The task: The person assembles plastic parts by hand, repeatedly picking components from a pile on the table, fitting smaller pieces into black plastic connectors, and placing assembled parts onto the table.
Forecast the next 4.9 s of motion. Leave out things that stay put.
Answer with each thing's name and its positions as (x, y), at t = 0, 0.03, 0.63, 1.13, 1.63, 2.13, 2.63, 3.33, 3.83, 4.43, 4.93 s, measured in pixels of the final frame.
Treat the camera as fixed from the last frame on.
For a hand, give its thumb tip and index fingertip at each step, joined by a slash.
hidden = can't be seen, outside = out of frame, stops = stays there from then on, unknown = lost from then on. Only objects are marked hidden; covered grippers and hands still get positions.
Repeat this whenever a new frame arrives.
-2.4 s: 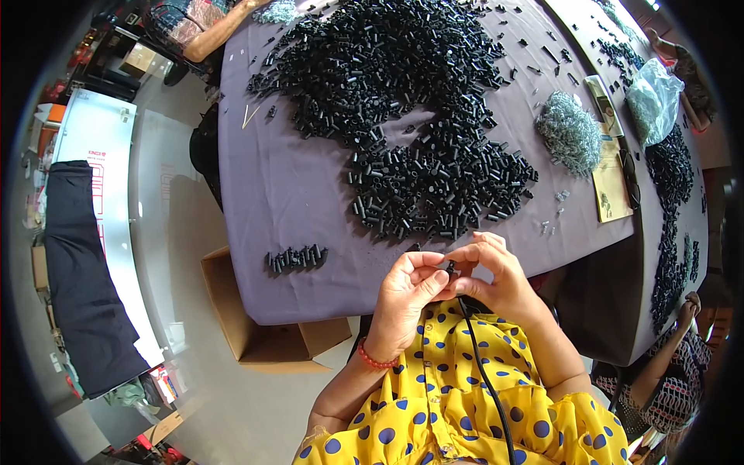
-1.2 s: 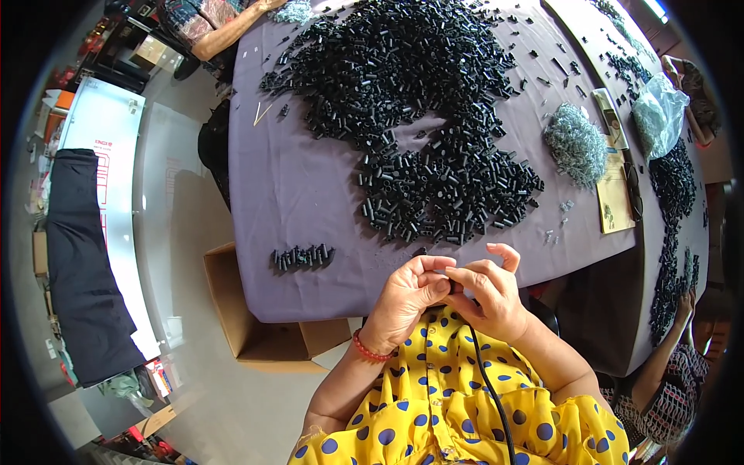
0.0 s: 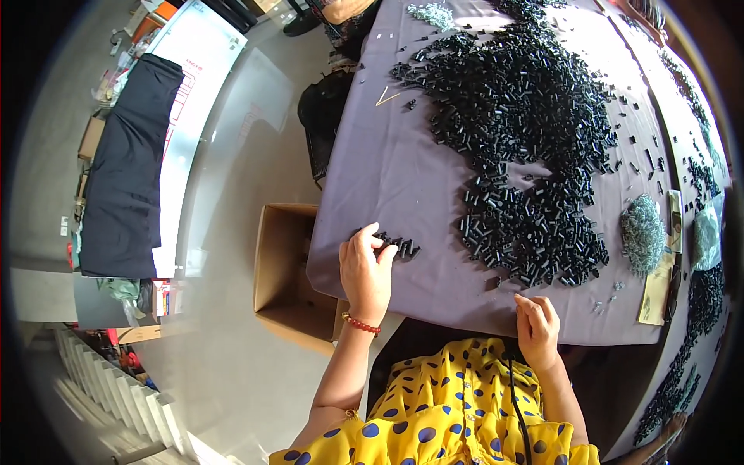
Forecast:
black plastic connector: hidden hidden hidden hidden hidden hidden hidden (499, 277) (499, 296) (502, 317) (513, 320)
left hand: (391, 248)/(376, 228) (391, 248)/(376, 228) (471, 273)/(468, 265) (498, 286)/(497, 277) (498, 283)/(499, 271) (515, 274)/(516, 267) (509, 278)/(513, 266) (494, 278)/(496, 270) (494, 289)/(502, 285) (499, 312)/(505, 307) (505, 297)/(508, 291)
right hand: (522, 309)/(519, 298) (522, 309)/(519, 298) (520, 308)/(519, 297) (520, 308)/(519, 294) (521, 304)/(525, 273) (524, 315)/(525, 296) (533, 307)/(538, 282) (532, 290)/(534, 261) (527, 311)/(530, 284) (527, 319)/(527, 297) (525, 316)/(528, 294)

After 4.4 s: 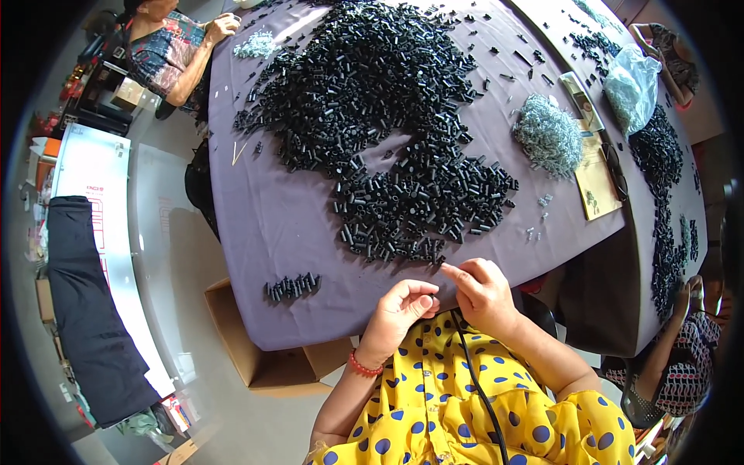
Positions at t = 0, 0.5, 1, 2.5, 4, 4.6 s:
black plastic connector: (432, 296) (444, 294) (456, 292) (449, 288) (421, 287) (419, 288)
tiny metal spring: hidden hidden (530, 234) (452, 285) hidden hidden
left hand: (425, 295)/(431, 286) (422, 279)/(424, 271) (453, 293)/(456, 283) (437, 281)/(449, 273) (411, 283)/(424, 279) (409, 283)/(423, 281)
right hand: (462, 285)/(446, 267) (457, 283)/(445, 263) (535, 240)/(539, 235) (457, 289)/(455, 280) (464, 257)/(443, 238) (464, 267)/(460, 260)

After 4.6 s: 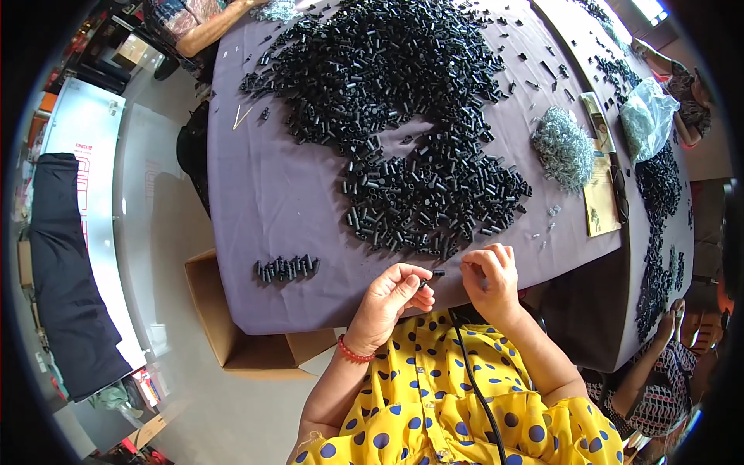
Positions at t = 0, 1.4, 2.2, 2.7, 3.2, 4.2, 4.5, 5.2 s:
small black plastic insert: hidden (446, 257) (446, 269) (445, 270) (444, 273) stops
right hand: (468, 265)/(466, 258) (452, 258)/(447, 244) (453, 267)/(447, 259) (454, 267)/(448, 260) (453, 268)/(448, 264) (448, 273)/(440, 267) (447, 273)/(440, 267) (447, 278)/(447, 270)

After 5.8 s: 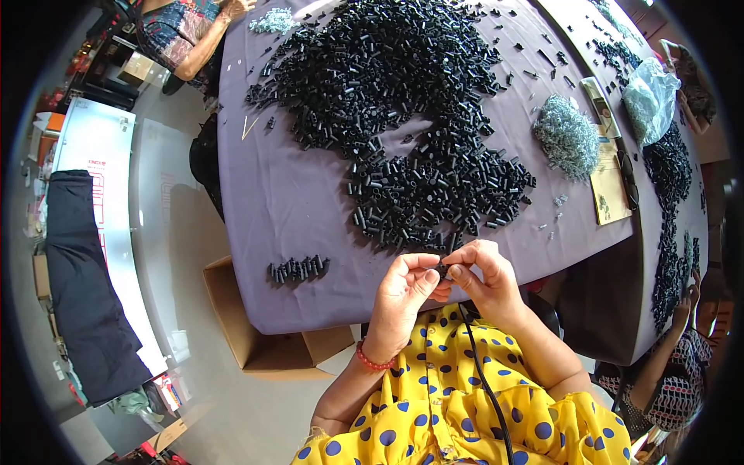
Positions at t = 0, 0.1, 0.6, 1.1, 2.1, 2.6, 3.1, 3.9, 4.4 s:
left hand: (432, 272)/(434, 260) (432, 271)/(434, 258) (435, 271)/(438, 257) (431, 265)/(432, 254) (433, 268)/(432, 248) (433, 275)/(432, 255) (283, 270)/(263, 264) (403, 258)/(399, 244) (434, 232)/(430, 216)
right hand: (449, 269)/(449, 260) (448, 270)/(449, 260) (449, 263)/(449, 267) (442, 281)/(442, 251) (444, 283)/(440, 259) (441, 287)/(439, 270) (451, 273)/(437, 269) (457, 280)/(445, 268) (471, 254)/(459, 235)

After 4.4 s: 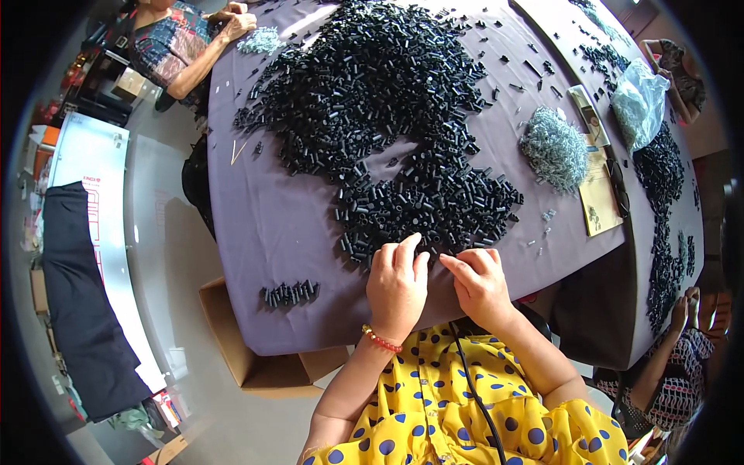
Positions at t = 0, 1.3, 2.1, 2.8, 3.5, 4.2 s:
black plastic connector: hidden (419, 267) (433, 292) (438, 301) (418, 294) (396, 285)
tiny metal spring: hidden hidden (529, 248) (493, 253) hidden hidden
left hand: (422, 254)/(417, 238) (405, 265)/(416, 262) (424, 292)/(430, 285) (427, 295)/(434, 288) (431, 275)/(427, 267) (396, 291)/(401, 270)
right hand: (459, 273)/(446, 255) (474, 266)/(468, 239) (524, 256)/(528, 247) (496, 259)/(499, 256) (479, 271)/(480, 268) (478, 271)/(481, 274)

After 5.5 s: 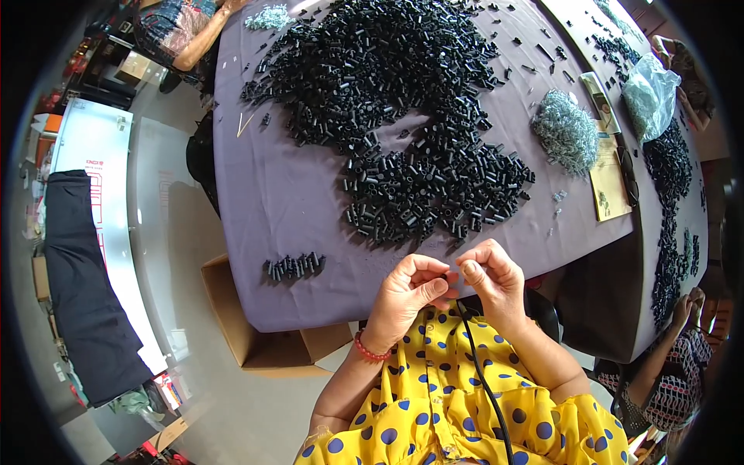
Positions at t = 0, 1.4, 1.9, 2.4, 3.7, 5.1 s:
black plastic connector: (446, 274) (401, 266) (403, 265) (429, 266) (444, 266) (448, 269)
small black plastic insert: (423, 263) (423, 263) (423, 263) (455, 258) stops
left hand: (439, 281)/(444, 267) (402, 269)/(401, 250) (398, 268)/(399, 250) (424, 273)/(421, 251) (439, 274)/(435, 252) (444, 278)/(441, 256)
right hand: (462, 265)/(461, 264) (458, 259)/(457, 251) (433, 269)/(432, 256) (467, 249)/(458, 249) (470, 260)/(463, 249) (464, 260)/(455, 249)

